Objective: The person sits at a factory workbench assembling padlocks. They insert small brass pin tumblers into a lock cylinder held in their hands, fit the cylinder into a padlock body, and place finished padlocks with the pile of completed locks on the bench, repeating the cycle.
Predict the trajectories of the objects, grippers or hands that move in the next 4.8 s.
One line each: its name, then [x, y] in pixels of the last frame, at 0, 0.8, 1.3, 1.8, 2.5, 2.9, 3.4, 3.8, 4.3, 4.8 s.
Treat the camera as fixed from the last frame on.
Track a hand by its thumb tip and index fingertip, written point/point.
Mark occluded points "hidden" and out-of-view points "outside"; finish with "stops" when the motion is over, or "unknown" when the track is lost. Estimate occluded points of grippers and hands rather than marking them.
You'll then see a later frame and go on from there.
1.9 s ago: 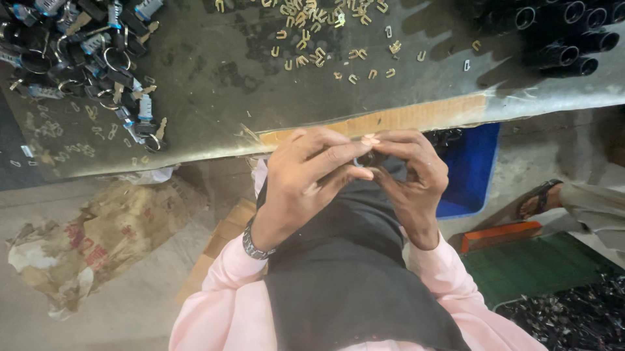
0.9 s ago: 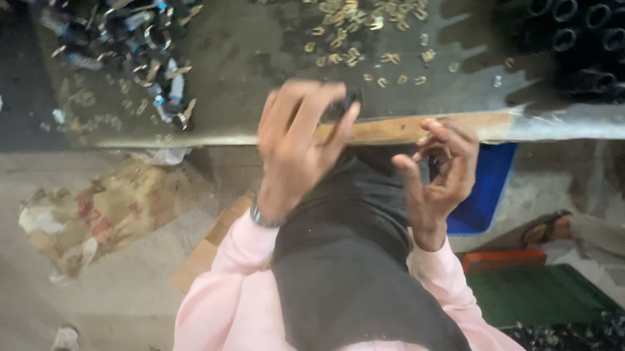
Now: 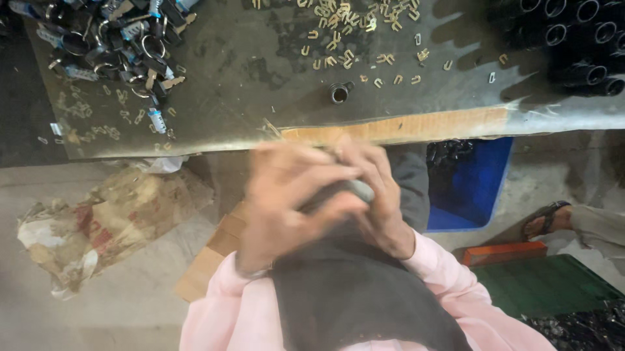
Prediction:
black cylindrical lock housing: [340, 95] [340, 95] [340, 95] [340, 95] [340, 95] [340, 95] [393, 169] [387, 176] [394, 192] hidden
silver-blue lock cylinder with keys: [359, 190] [404, 177] [387, 176] [381, 174] [379, 181] [296, 167] [339, 165] [367, 172] [381, 193] hidden
left hand: [349, 191]/[337, 167] [347, 165]/[342, 161] [361, 175]/[364, 167] [365, 176]/[367, 167] [366, 184]/[370, 160] [300, 171]/[300, 158] [321, 171]/[333, 158] [349, 176]/[345, 166] [373, 201]/[378, 179] [176, 72]/[140, 59]
right hand: [339, 191]/[349, 162] [403, 177]/[375, 166] [376, 188]/[383, 175] [387, 186]/[380, 173] [368, 194]/[384, 185] [346, 131]/[369, 89] [389, 176]/[395, 153] [402, 169]/[395, 167] [403, 171]/[398, 184] [441, 165]/[450, 154]

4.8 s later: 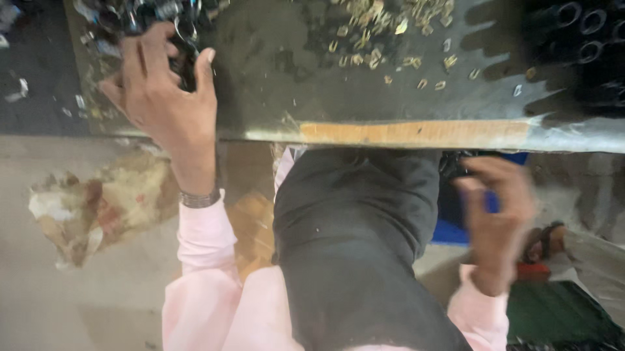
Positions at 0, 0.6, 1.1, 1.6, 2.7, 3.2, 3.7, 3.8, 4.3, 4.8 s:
silver-blue lock cylinder with keys: hidden [397, 176] [437, 191] [409, 170] [395, 169] [389, 205] [362, 168] [360, 159] [373, 180] hidden
black cylindrical lock housing: hidden hidden hidden hidden hidden hidden [581, 58] [579, 60] [423, 185] [393, 185]
left hand: [203, 58]/[171, 42] [371, 153]/[356, 112] [351, 154]/[355, 134] [337, 129]/[342, 120] [382, 167]/[384, 163] [386, 207]/[396, 186] [372, 181]/[373, 161] [363, 172]/[373, 154] [360, 177]/[363, 174] [371, 200]/[381, 187]
right hand: [456, 175]/[467, 165] [409, 169]/[389, 157] [413, 183]/[444, 174] [416, 178]/[404, 165] [399, 182]/[400, 175] [390, 218]/[406, 203] [536, 62]/[602, 67] [540, 63]/[602, 68] [444, 198]/[434, 168] [400, 166]/[399, 182]

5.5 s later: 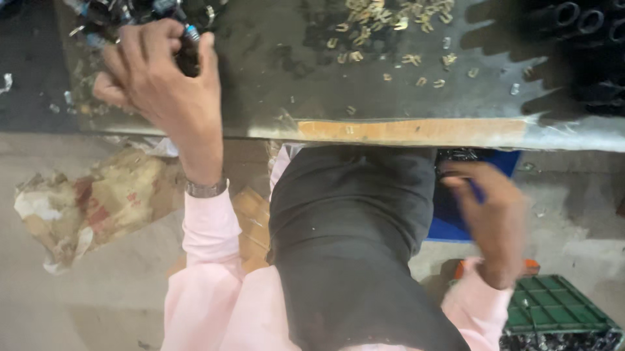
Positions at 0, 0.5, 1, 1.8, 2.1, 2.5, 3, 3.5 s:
silver-blue lock cylinder with keys: [191, 35] [396, 171] [398, 168] [387, 166] [386, 167] [383, 170] [386, 167] [377, 189]
small brass U-shaped tumbler: [350, 130] [350, 130] [360, 140] [377, 159] [384, 162] [384, 159] [384, 155] hidden
left hand: [201, 44]/[179, 40] [348, 161]/[337, 137] [326, 159]/[327, 152] [365, 159]/[374, 148] [371, 162]/[376, 155] [372, 166]/[375, 160] [376, 163]/[378, 157] [371, 194]/[373, 177]
right hand: [447, 181]/[451, 165] [368, 161]/[379, 147] [393, 177]/[387, 155] [383, 180]/[391, 163] [379, 181]/[390, 167] [378, 183]/[388, 170] [380, 179]/[390, 169] [434, 192]/[454, 176]

